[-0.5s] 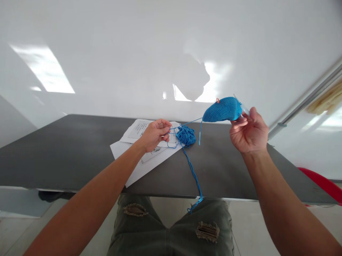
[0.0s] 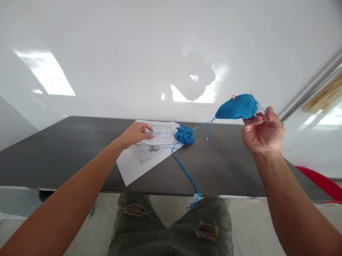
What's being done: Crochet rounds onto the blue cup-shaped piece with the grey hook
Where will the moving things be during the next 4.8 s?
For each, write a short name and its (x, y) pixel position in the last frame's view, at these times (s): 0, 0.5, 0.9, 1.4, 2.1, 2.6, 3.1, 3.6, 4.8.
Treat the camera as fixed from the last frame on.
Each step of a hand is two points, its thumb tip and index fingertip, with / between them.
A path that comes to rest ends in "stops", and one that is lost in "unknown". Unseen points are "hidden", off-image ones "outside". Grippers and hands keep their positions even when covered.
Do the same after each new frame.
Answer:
blue crocheted cup-shaped piece: (238, 107) (258, 91) (249, 99) (246, 92) (271, 85) (263, 91) (243, 106) (207, 126) (178, 145)
grey crochet hook: (261, 108) (283, 94) (273, 98) (271, 92) (299, 87) (289, 92) (267, 105) (227, 123) (192, 133)
blue yarn ball: (184, 135) (163, 122) (161, 139) (169, 141) (161, 125) (152, 138) (149, 141) (145, 138) (145, 138)
left hand: (156, 140)/(153, 135) (114, 80)/(115, 83) (128, 115)/(123, 115) (157, 130)/(162, 120) (163, 123)/(161, 121) (154, 134)/(151, 132) (142, 134)/(143, 134) (159, 127)/(161, 122) (174, 141)/(178, 137)
right hand: (269, 105)/(268, 112) (293, 93)/(300, 92) (287, 98)/(282, 91) (282, 88)/(273, 84) (266, 94)/(256, 96) (288, 103)/(263, 103) (276, 102)/(272, 106) (233, 120)/(227, 123) (194, 129)/(190, 134)

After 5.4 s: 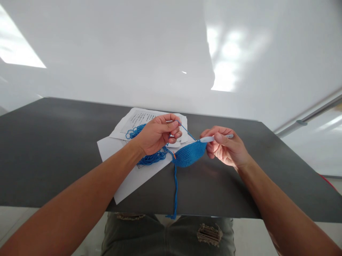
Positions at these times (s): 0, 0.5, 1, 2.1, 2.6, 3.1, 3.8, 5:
blue crocheted cup-shaped piece: (190, 154) (188, 151) (187, 144) (179, 137) (177, 137) (174, 138) (174, 144) (169, 150)
grey crochet hook: (211, 139) (208, 138) (207, 134) (196, 141) (192, 142) (202, 136) (213, 136) (216, 139)
left hand: (185, 125)/(179, 125) (172, 127)/(172, 118) (175, 138)/(188, 140) (186, 126)/(178, 109) (186, 123)/(180, 106) (183, 124)/(179, 105) (183, 132)/(185, 115) (179, 141)/(187, 129)
right hand: (215, 135)/(207, 140) (212, 134)/(205, 140) (211, 130)/(204, 134) (187, 140)/(185, 128) (184, 143)/(186, 125) (191, 140)/(190, 125) (204, 140)/(203, 130) (208, 144)/(208, 136)

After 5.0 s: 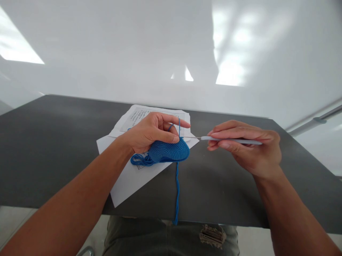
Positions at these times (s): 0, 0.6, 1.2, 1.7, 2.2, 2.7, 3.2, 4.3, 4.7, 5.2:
blue crocheted cup-shaped piece: (170, 151) (176, 144) (176, 144) (179, 132) (213, 119) (250, 116) (210, 153) (219, 138) (223, 138) (229, 133)
grey crochet hook: (224, 140) (204, 134) (197, 132) (188, 109) (246, 101) (261, 95) (200, 127) (218, 118) (224, 126) (236, 139)
blue yarn ball: (140, 156) (140, 156) (140, 156) (140, 156) (140, 156) (140, 156) (150, 143) (164, 146) (163, 147) (164, 144)
left hand: (182, 142)/(191, 128) (189, 134)/(190, 119) (189, 133)/(186, 127) (186, 120)/(183, 116) (185, 120)/(193, 117) (166, 104)/(172, 98) (156, 133)/(159, 132) (173, 132)/(171, 132) (176, 142)/(171, 136) (168, 141)/(174, 137)
right hand: (214, 146)/(216, 137) (201, 132)/(202, 129) (197, 137)/(193, 131) (171, 142)/(177, 113) (209, 111)/(220, 104) (241, 102)/(238, 103) (187, 152)/(189, 141) (207, 132)/(216, 131) (211, 131)/(218, 123) (181, 141)/(179, 143)

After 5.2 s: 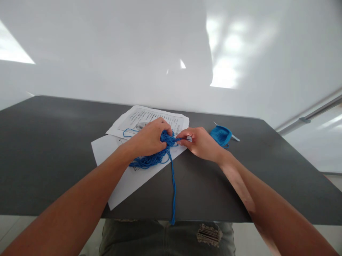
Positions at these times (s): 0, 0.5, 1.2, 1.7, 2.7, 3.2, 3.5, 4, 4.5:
blue crocheted cup-shaped piece: (221, 136) (221, 136) (221, 136) (221, 136) (221, 136) (221, 136) (221, 136) (192, 131) (192, 129)
blue yarn ball: (160, 145) (156, 143) (158, 147) (159, 146) (149, 133) stops
left hand: (165, 142)/(170, 138) (164, 136)/(167, 131) (171, 129)/(170, 132) (174, 131)/(171, 136) (146, 108)/(144, 112) (142, 109)/(144, 108) (149, 110)/(152, 112) (150, 112)/(154, 113) (152, 114)/(155, 115)
right hand: (177, 142)/(175, 144) (178, 135)/(178, 139) (180, 135)/(196, 137) (196, 123)/(191, 124) unknown

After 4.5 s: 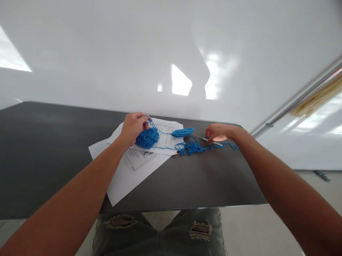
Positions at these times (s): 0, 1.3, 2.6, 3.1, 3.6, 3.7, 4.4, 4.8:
blue crocheted cup-shaped piece: (183, 132) (195, 125) (189, 126) (187, 126) (186, 126) (187, 122) (181, 125) (182, 127)
blue yarn ball: (147, 137) (147, 138) (155, 140) stops
left hand: (149, 119)/(151, 121) (150, 120)/(150, 121) (160, 121)/(158, 126) (164, 124)/(163, 125) (168, 131)/(166, 129) stops

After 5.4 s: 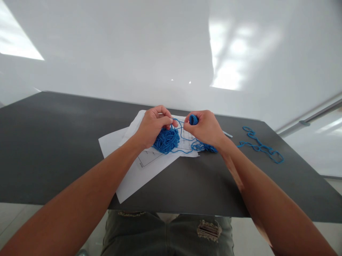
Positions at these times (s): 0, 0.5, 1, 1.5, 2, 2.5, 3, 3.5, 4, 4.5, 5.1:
blue crocheted cup-shaped piece: (194, 122) (213, 122) (206, 121) (181, 121) (179, 123) (171, 119) (173, 117) (190, 110) (284, 93) (297, 102) hidden
left hand: (175, 122)/(170, 120) (170, 125)/(174, 125) (183, 133)/(178, 114) (186, 134)/(178, 106) (174, 126)/(179, 107) (172, 124)/(174, 105) (177, 124)/(173, 103) (181, 126)/(179, 100) (174, 129)/(182, 116) (173, 130)/(174, 123) (177, 127)/(173, 124)
right hand: (186, 125)/(187, 128) (197, 119)/(199, 120) (196, 103)/(204, 110) (182, 110)/(189, 113) (171, 122)/(175, 119) (186, 117)/(189, 119) (188, 114)/(191, 106) (191, 106)/(193, 108) (278, 89)/(277, 91) (287, 91)/(292, 102) unknown

